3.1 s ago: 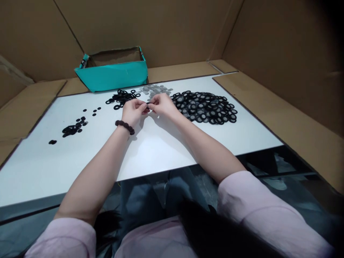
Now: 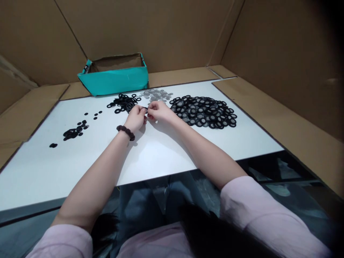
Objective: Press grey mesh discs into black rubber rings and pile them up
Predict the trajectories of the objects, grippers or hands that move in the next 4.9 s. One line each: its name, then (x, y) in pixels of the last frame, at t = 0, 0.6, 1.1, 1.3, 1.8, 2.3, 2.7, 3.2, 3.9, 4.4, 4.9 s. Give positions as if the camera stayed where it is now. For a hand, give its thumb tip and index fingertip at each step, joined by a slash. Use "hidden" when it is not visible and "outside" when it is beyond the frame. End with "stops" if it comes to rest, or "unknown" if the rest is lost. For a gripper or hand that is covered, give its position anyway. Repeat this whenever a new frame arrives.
black rubber ring with grey mesh: (146, 110) (147, 113) (147, 112) (148, 115) (147, 110) (148, 113) (146, 109) (144, 109) (144, 110) (144, 105) (143, 103)
left hand: (145, 109)/(145, 112) (148, 113)/(146, 115) (148, 112)/(147, 116) (148, 116)/(146, 118) (146, 111)/(146, 113) (149, 116)/(148, 117) (146, 109)/(146, 112) (147, 109)/(146, 112) (146, 112)/(144, 115) (146, 107)/(143, 110) (145, 105)/(142, 108)
right hand: (148, 112)/(148, 113) (147, 110)/(149, 115) (145, 106)/(149, 113) (146, 109)/(151, 115) (146, 108)/(150, 112) (149, 108)/(152, 114) (145, 105)/(148, 110) (141, 103)/(148, 110) (144, 105)/(150, 112) (145, 104)/(148, 107) (142, 101)/(148, 106)

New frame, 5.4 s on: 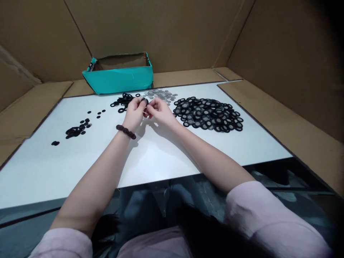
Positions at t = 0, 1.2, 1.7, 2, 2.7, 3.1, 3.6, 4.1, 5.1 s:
black rubber ring with grey mesh: (145, 102) (146, 104) (146, 106) (148, 105) (146, 106) (147, 105) (150, 108) (153, 110) (153, 106)
left hand: (148, 100)/(146, 104) (147, 104)/(148, 106) (148, 107)/(147, 109) (148, 104)/(148, 107) (147, 106)/(147, 107) (147, 105)/(148, 107) (148, 107)/(153, 104) (149, 111)/(153, 106) (151, 108)/(150, 110)
right hand: (144, 104)/(150, 106) (146, 101)/(148, 102) (146, 104)/(147, 104) (146, 103)/(149, 104) (149, 108)/(146, 104) (149, 105)/(148, 103) (146, 108)/(152, 110) (151, 112)/(155, 113) (151, 108)/(155, 110)

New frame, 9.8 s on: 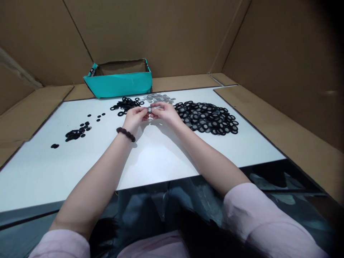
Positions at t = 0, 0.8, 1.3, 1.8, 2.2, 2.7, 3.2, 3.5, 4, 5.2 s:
black rubber ring with grey mesh: (149, 110) (148, 113) (150, 115) (152, 116) (152, 118) (150, 115) (151, 116) (151, 118) (153, 117) hidden
left hand: (149, 109)/(149, 111) (149, 114)/(149, 116) (154, 116)/(152, 118) (154, 118)/(154, 120) (153, 120)/(153, 121) (151, 117)/(150, 118) (153, 119)/(155, 120) (154, 120)/(155, 122) (153, 119)/(155, 121) (127, 108)/(127, 107)
right hand: (150, 109)/(150, 108) (150, 115)/(145, 108) (152, 115)/(147, 112) (152, 116)/(148, 114) (153, 118)/(148, 116) (153, 115)/(148, 112) (153, 115)/(148, 116) (152, 116)/(149, 116) (153, 115)/(147, 116) (170, 100)/(167, 100)

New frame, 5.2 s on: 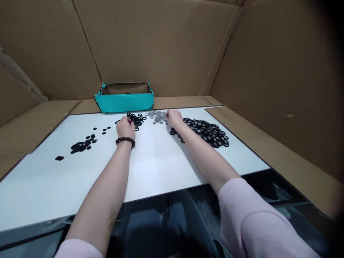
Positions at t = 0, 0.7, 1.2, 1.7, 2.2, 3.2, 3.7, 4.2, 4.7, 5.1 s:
black rubber ring: (131, 121) (129, 120) (131, 119) (157, 125) (159, 126) (162, 131) (163, 133) (162, 131) stops
grey mesh disc: hidden (165, 113) (166, 109) (163, 122) (162, 126) (163, 131) (163, 133) (162, 132) stops
left hand: (131, 122)/(132, 121) (131, 121)/(131, 120) (133, 120)/(133, 119) (155, 124)/(157, 123) (156, 126)/(160, 123) (160, 129)/(164, 129) (163, 131)/(162, 132) (163, 130)/(161, 133) (160, 130)/(162, 130) (162, 130)/(161, 129)
right hand: (170, 116)/(167, 116) (168, 114)/(166, 114) (169, 108)/(166, 108) (166, 125)/(163, 122) (162, 130)/(161, 128) (160, 132)/(165, 134) (162, 137)/(164, 135) (161, 132)/(164, 131) (160, 134)/(162, 133) (160, 130)/(162, 131)

